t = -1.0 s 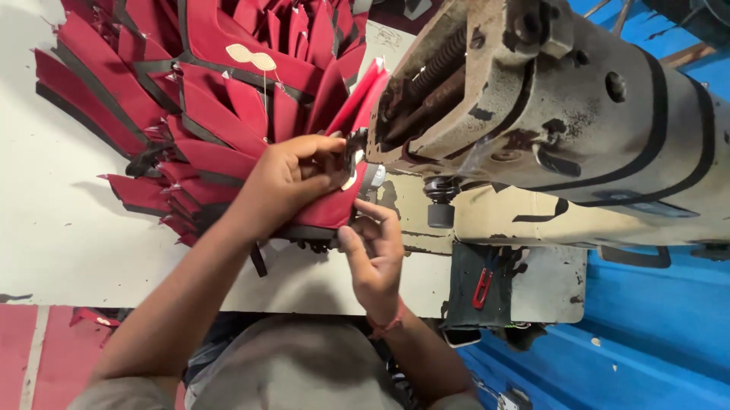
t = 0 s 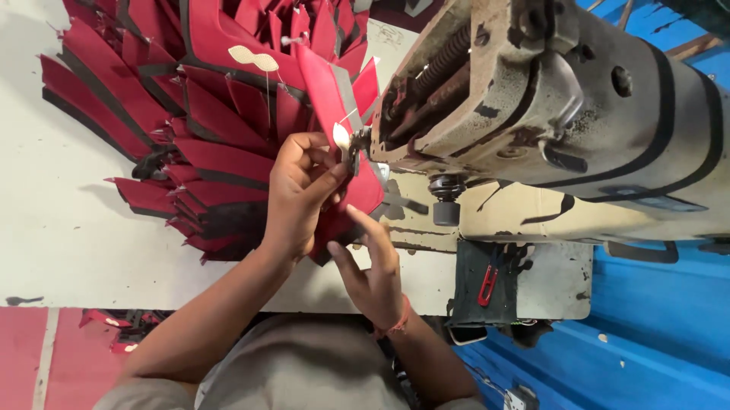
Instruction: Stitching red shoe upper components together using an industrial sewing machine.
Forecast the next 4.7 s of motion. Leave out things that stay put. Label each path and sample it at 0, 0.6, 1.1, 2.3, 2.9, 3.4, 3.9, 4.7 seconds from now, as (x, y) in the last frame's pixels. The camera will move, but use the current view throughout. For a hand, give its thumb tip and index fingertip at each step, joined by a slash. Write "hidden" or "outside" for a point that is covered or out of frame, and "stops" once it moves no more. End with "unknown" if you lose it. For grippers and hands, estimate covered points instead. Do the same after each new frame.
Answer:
red shoe upper with grey trim and cream patch: (355, 173) (351, 169) (338, 191) (350, 175) (342, 179) (348, 171) (351, 168) (353, 162)
left hand: (338, 166)/(325, 144) (310, 114)/(323, 102) (323, 180)/(331, 168) (341, 192)/(338, 175) (327, 162)/(343, 148) (323, 169)/(326, 157) (327, 178)/(318, 164) (354, 217)/(321, 170)
right hand: (334, 244)/(350, 210) (358, 241)/(366, 199) (359, 248)/(364, 220) (383, 236)/(388, 205) (317, 249)/(344, 202) (375, 238)/(373, 199) (405, 220)/(401, 194) (398, 218)/(396, 200)

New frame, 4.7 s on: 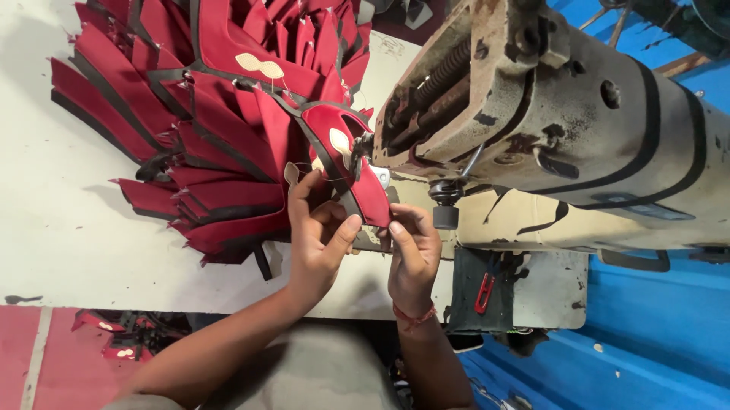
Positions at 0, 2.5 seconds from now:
red shoe upper with grey trim and cream patch: (354, 169) (348, 192)
left hand: (355, 222)/(323, 176) (353, 194)/(353, 150)

